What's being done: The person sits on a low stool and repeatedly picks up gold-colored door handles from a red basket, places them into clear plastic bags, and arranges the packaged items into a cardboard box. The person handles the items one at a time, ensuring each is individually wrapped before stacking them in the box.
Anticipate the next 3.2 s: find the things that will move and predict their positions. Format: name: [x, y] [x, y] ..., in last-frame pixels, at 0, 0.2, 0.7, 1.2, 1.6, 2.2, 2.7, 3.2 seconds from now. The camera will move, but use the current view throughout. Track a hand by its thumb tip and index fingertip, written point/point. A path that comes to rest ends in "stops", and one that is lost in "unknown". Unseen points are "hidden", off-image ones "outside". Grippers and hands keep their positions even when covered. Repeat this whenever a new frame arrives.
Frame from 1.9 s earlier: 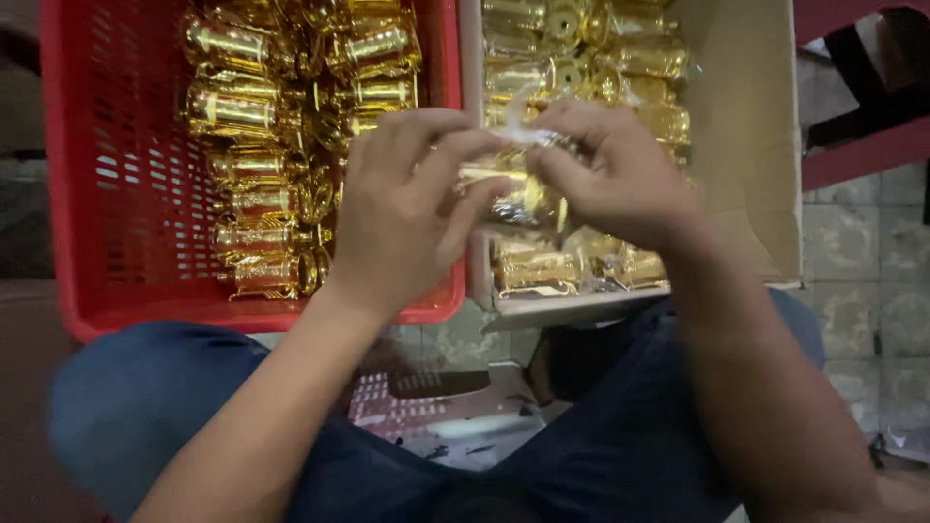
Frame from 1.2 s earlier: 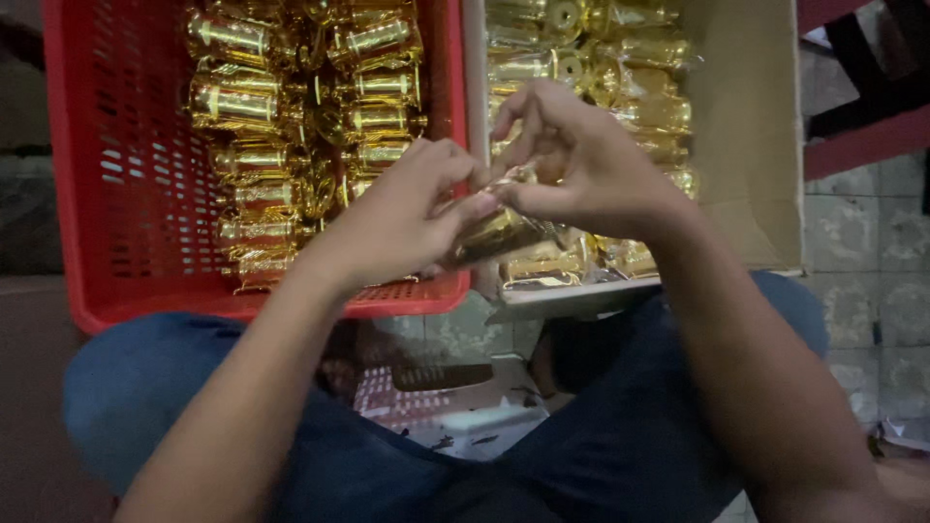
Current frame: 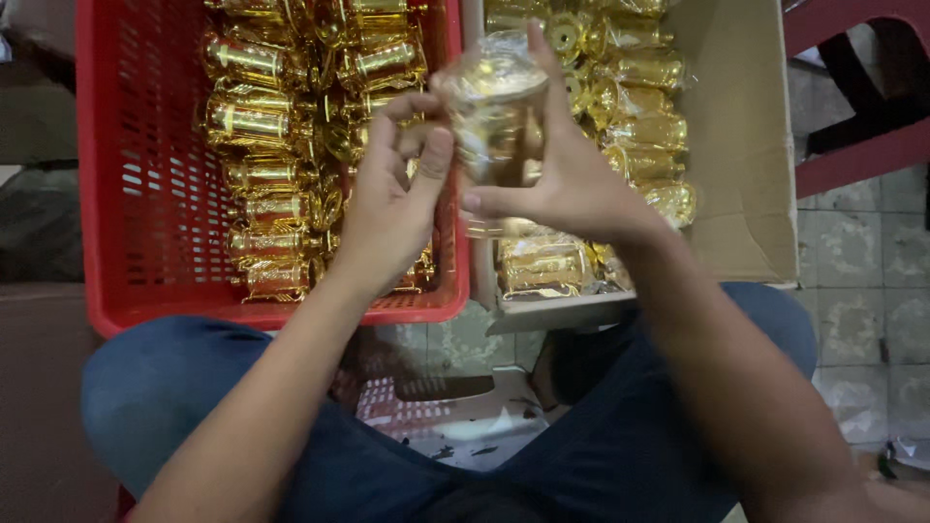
gold trophy cup wrapped in clear plastic: [497, 123] [522, 66] [516, 127] [523, 127] [527, 125] [532, 124] [545, 140] [545, 140]
left hand: [449, 130]/[444, 104] [469, 139]/[487, 121] [468, 159]/[485, 161] [461, 156]/[481, 163] [461, 155]/[479, 163] [468, 159]/[486, 167] stops
right hand: [462, 197]/[531, 16] [532, 154]/[554, 29] [519, 173]/[503, 108] [511, 156]/[517, 124] [514, 173]/[529, 124] [541, 133]/[552, 106] [550, 178]/[589, 204] [542, 196]/[576, 233]

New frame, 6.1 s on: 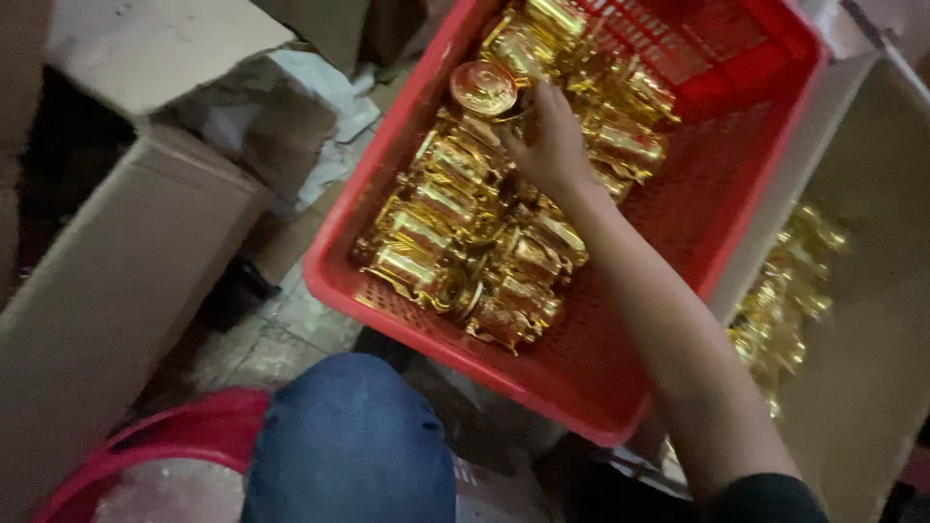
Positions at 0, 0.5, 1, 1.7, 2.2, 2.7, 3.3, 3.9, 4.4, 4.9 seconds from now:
gold trophy cup with handles: hidden hidden hidden outside [781, 469] [800, 498] [808, 494] outside hidden hidden
round gold lid: [484, 87] [460, 120] [471, 135] outside [865, 483] [852, 488] [851, 488] outside hidden hidden
right hand: [491, 128]/[520, 114] [483, 205]/[484, 149] [466, 199]/[479, 181] outside [840, 481]/[879, 450] outside/[854, 452] outside/[888, 501] outside outside/[719, 512] unknown

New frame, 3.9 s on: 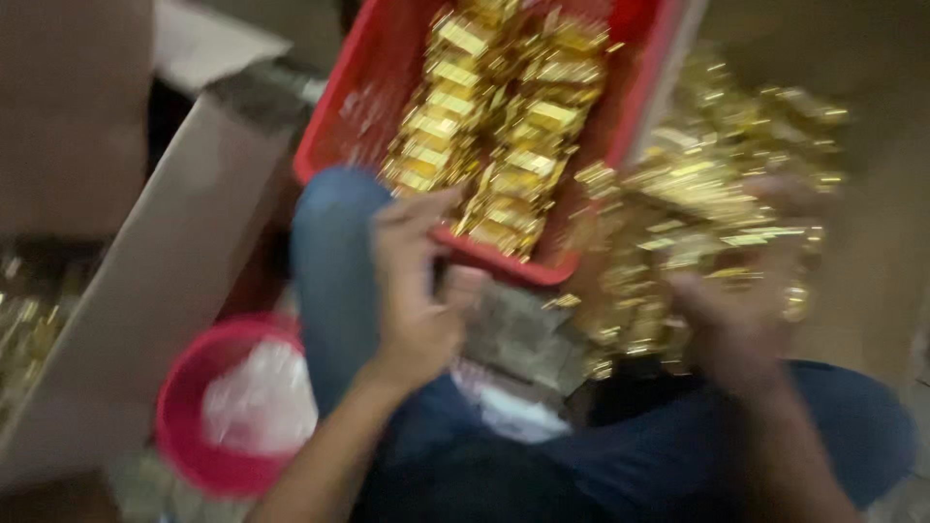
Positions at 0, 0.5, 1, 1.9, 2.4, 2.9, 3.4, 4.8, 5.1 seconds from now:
gold trophy cup with handles: [661, 269] hidden hidden [717, 214] [701, 216] [720, 202] [670, 236] [699, 215] [690, 218]
round gold lid: [690, 196] hidden hidden [701, 154] [699, 159] [726, 139] [642, 202] [679, 184] [668, 198]
clear plastic bag: hidden hidden [252, 394] [736, 60] [695, 81] [673, 92] [670, 95] [621, 100] [610, 114]
left hand: [468, 272]/[457, 197] [265, 420]/[230, 403] [243, 415]/[237, 417] [628, 104]/[626, 110] [577, 67]/[598, 34] [549, 91]/[617, 50] [589, 110]/[637, 43] [563, 68]/[591, 68] [550, 83]/[577, 62]
right hand: [633, 258]/[706, 217] [565, 268]/[573, 248] unknown

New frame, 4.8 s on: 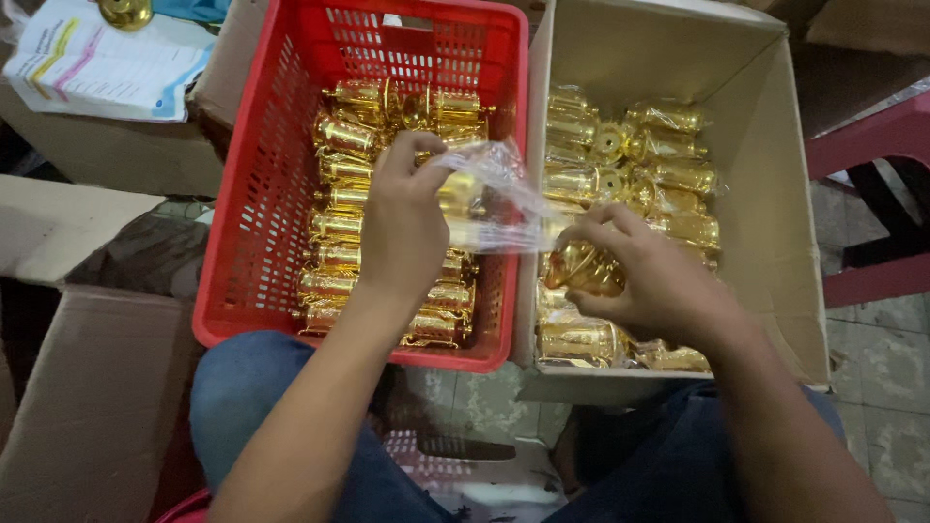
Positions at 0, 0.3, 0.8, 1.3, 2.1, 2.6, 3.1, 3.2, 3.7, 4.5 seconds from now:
gold trophy cup with handles: [596, 283] [587, 292] [593, 278] [591, 289] [608, 264] [625, 254] [642, 210] [635, 205] [556, 243] [551, 244]
round gold lid: [568, 261] [562, 280] [571, 266] [566, 279] [588, 246] [625, 195] [694, 164] [710, 182] [564, 226] [550, 217]
clear plastic bag: [491, 200] [486, 214] [501, 224] [493, 225] [532, 214] [455, 159] [477, 201] [493, 215] [517, 240] [522, 185]
left hand: [428, 186]/[454, 180] [423, 198]/[441, 173] [452, 223]/[468, 211] [440, 243]/[438, 221] [500, 246]/[531, 218] [438, 185]/[452, 147] [447, 211]/[468, 166] [470, 223]/[486, 170] [513, 243]/[530, 169] [515, 254]/[555, 170]
right hand: [571, 307]/[556, 249] [562, 329]/[552, 265] [571, 317]/[564, 252] [569, 324]/[558, 259] [587, 291]/[581, 228] [618, 242]/[634, 162] [650, 207]/[747, 132] [642, 212]/[765, 160] [540, 276]/[588, 227] [531, 267]/[540, 203]

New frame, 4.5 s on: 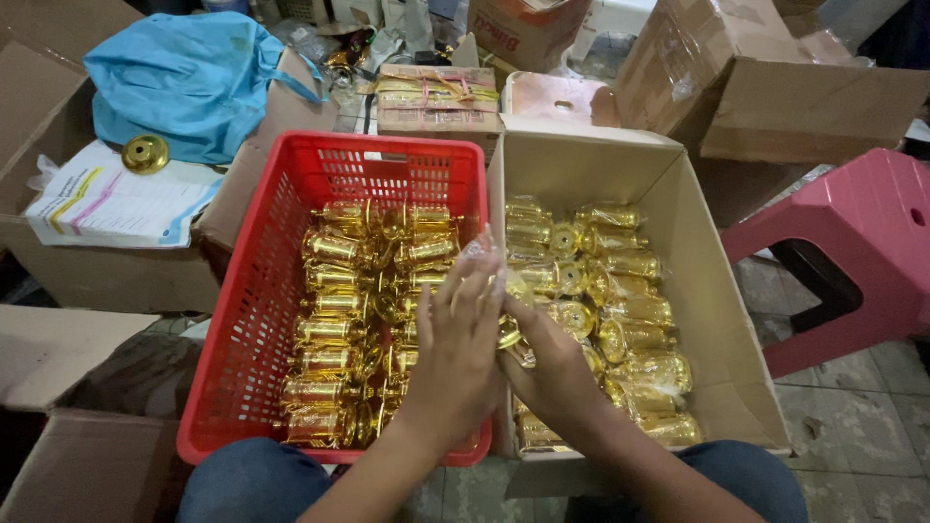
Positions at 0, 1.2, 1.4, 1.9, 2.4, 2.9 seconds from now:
gold trophy cup with handles: [511, 331] [532, 296] [542, 296] [526, 351] [533, 376] [520, 381]
round gold lid: [509, 308] [566, 239] [564, 243] [513, 301] [504, 339] [489, 349]
clear plastic bag: [482, 283] [582, 283] [584, 295] [570, 328] [567, 353] [549, 361]
left hand: [482, 343]/[506, 271] [557, 373]/[511, 301] [525, 338]/[487, 280] [525, 341]/[483, 280] [529, 373]/[508, 312] [537, 362]/[492, 326]
right hand: [498, 353]/[499, 297] [573, 280]/[595, 246] [560, 282]/[584, 248] [502, 325]/[527, 298] [522, 367]/[501, 319] [505, 388]/[486, 329]

